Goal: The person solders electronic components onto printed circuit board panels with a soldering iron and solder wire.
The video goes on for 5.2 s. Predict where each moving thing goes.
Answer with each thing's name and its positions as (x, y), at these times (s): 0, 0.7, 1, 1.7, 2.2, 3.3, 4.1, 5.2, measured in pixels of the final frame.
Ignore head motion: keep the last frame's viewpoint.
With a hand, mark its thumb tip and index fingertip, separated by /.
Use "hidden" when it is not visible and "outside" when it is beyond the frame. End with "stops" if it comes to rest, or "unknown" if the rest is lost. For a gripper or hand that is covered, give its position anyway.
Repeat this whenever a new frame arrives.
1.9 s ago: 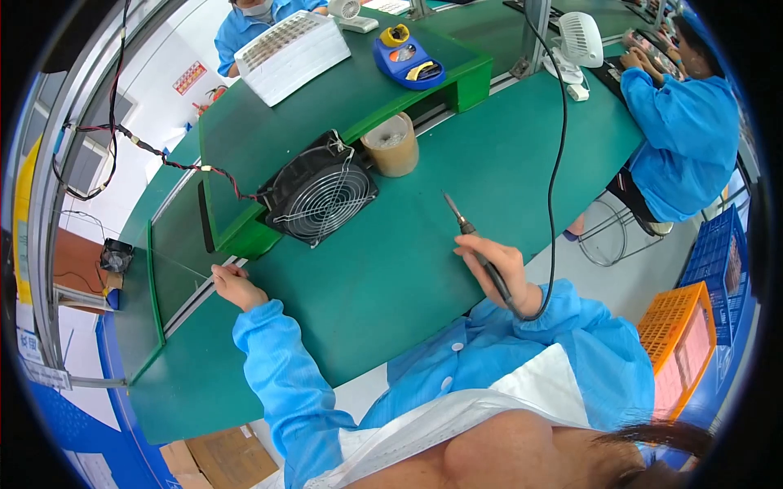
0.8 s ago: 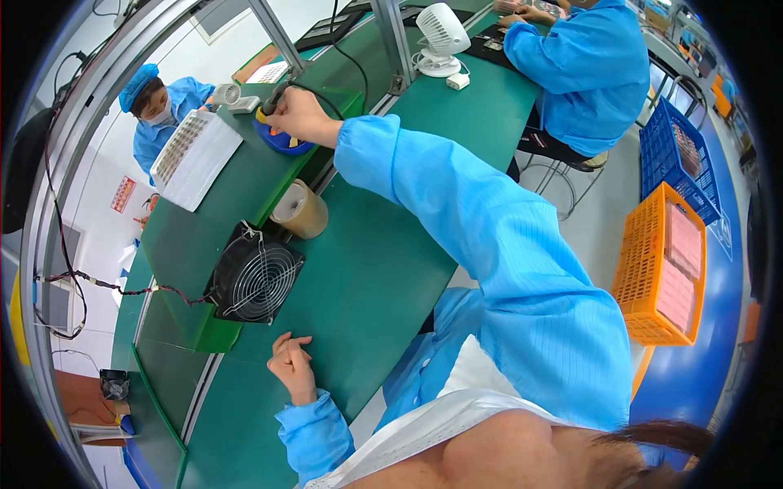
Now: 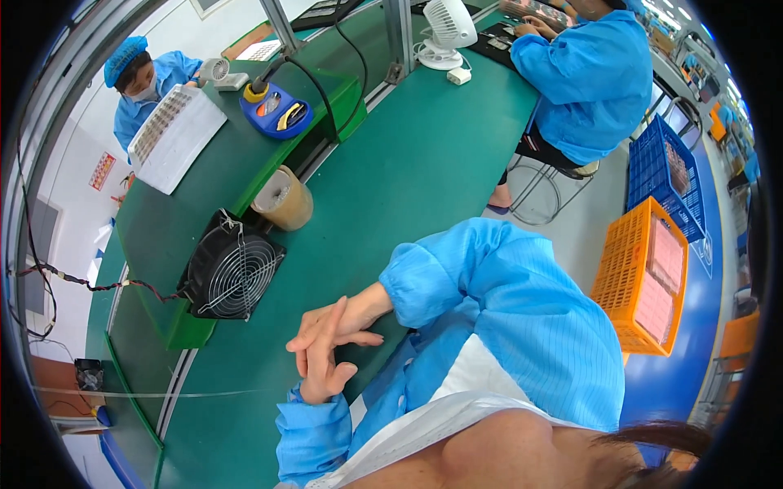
thin silver solder wire: (202, 394) (198, 370) (210, 389) (206, 372) (206, 371) (202, 383) hidden (210, 350)
left hand: (357, 366)/(337, 302) (340, 323)/(344, 294) (279, 323)/(284, 289) (287, 342)/(279, 302) (282, 342)/(274, 305) (247, 338)/(273, 308) (324, 313)/(319, 309) (310, 310)/(290, 298)
right hand: (292, 347)/(305, 369) (295, 323)/(308, 338) (292, 309)/(292, 318) (297, 301)/(300, 313) (299, 304)/(290, 313) (295, 300)/(282, 294) (300, 310)/(307, 296) (305, 319)/(309, 325)

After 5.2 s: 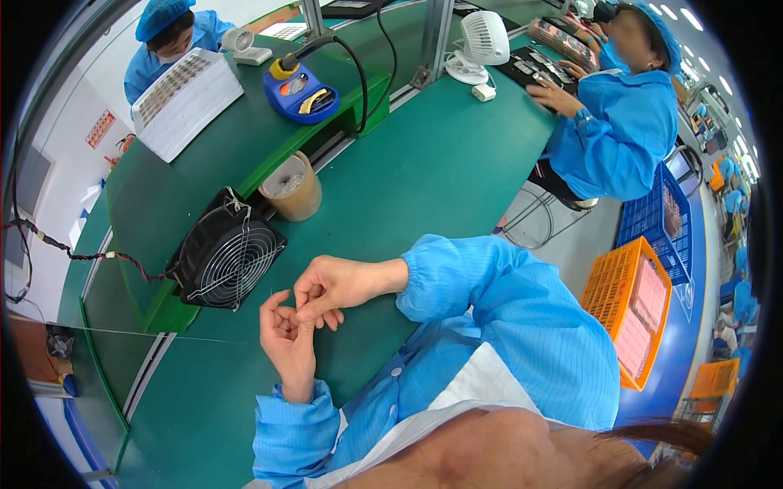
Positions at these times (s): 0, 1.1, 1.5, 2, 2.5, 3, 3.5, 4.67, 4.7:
left hand: (307, 308)/(287, 292) (314, 306)/(296, 289) (306, 306)/(297, 292) (311, 308)/(307, 295) (327, 310)/(314, 296) (314, 314)/(297, 292) (322, 316)/(302, 288) (332, 318)/(315, 292) (333, 318)/(317, 292)
right hand: (302, 317)/(304, 323) (308, 309)/(307, 318) (306, 306)/(299, 318) (305, 313)/(308, 321) (314, 336)/(314, 323) (323, 339)/(305, 333) (322, 347)/(295, 340) (323, 364)/(310, 345) (322, 365)/(311, 346)

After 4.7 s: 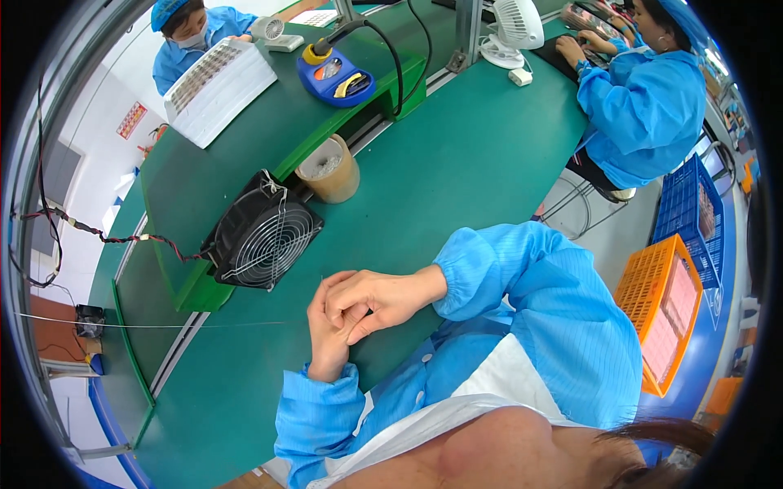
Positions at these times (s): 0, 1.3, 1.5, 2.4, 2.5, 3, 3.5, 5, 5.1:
left hand: (366, 300)/(351, 274) (358, 300)/(351, 277) (362, 302)/(353, 279) (352, 297)/(351, 280) (352, 298)/(351, 281) (335, 293)/(337, 274) (325, 297)/(328, 275) (335, 295)/(332, 280) (334, 295)/(330, 280)
right hand: (353, 346)/(343, 327) (346, 340)/(333, 324) (350, 346)/(342, 327) (344, 335)/(334, 325) (345, 335)/(334, 324) (348, 346)/(315, 323) (343, 336)/(317, 322) (335, 298)/(332, 311) (335, 298)/(329, 311)

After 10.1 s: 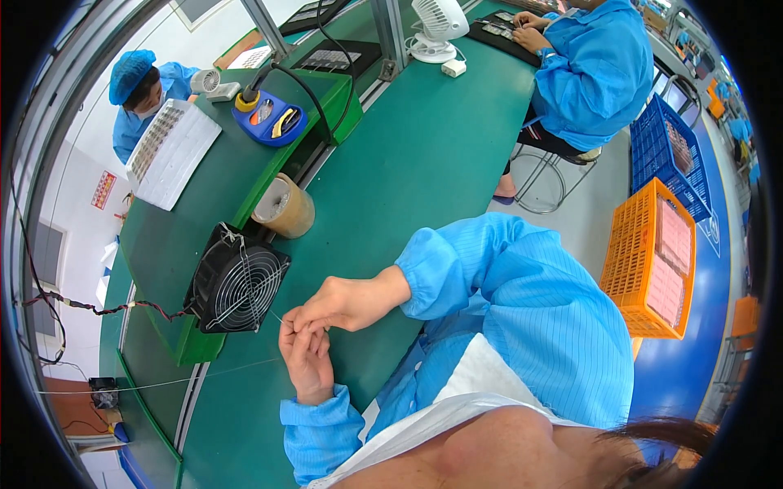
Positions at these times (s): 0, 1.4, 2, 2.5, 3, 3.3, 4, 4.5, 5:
left hand: (305, 326)/(304, 313) (302, 328)/(301, 310) (309, 323)/(304, 313) (303, 324)/(304, 314) (317, 322)/(311, 317) (316, 321)/(314, 314) (306, 325)/(309, 319) (292, 323)/(300, 315) (277, 324)/(296, 311)
right hand: (315, 336)/(301, 334) (326, 330)/(303, 335) (312, 333)/(306, 333) (310, 324)/(298, 334) (313, 339)/(317, 329) (308, 332)/(314, 337) (310, 329)/(304, 338) (309, 325)/(292, 332) (315, 300)/(295, 307)

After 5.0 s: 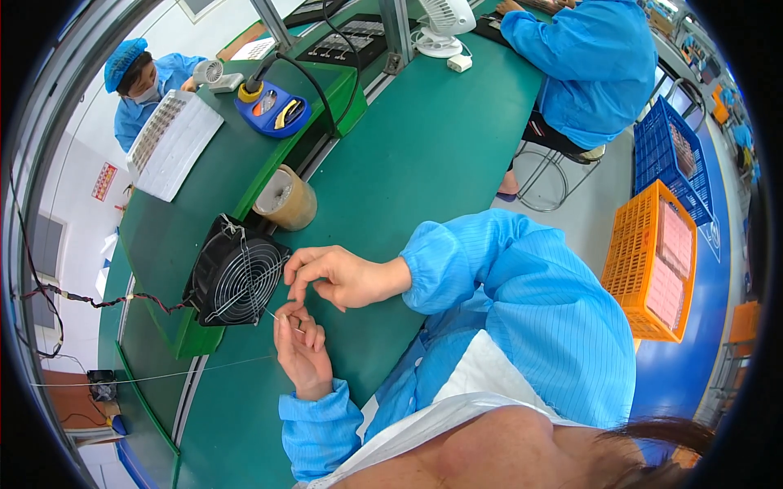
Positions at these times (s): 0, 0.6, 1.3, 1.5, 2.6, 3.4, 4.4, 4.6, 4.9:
thin silver solder wire: (208, 369) (210, 369) (211, 369) (211, 367) (212, 352) stops
left hand: (278, 317)/(296, 304) (281, 317)/(299, 305) (283, 316)/(305, 318) (280, 317)/(304, 334) (290, 320)/(309, 295) (286, 321)/(310, 299) stops
right hand: (316, 293)/(296, 301) (315, 293)/(298, 299) (323, 296)/(324, 305) (321, 305)/(317, 312) (301, 304)/(306, 299) (300, 309)/(306, 300) (302, 312)/(322, 300) (304, 321)/(317, 314) (300, 310)/(297, 315)

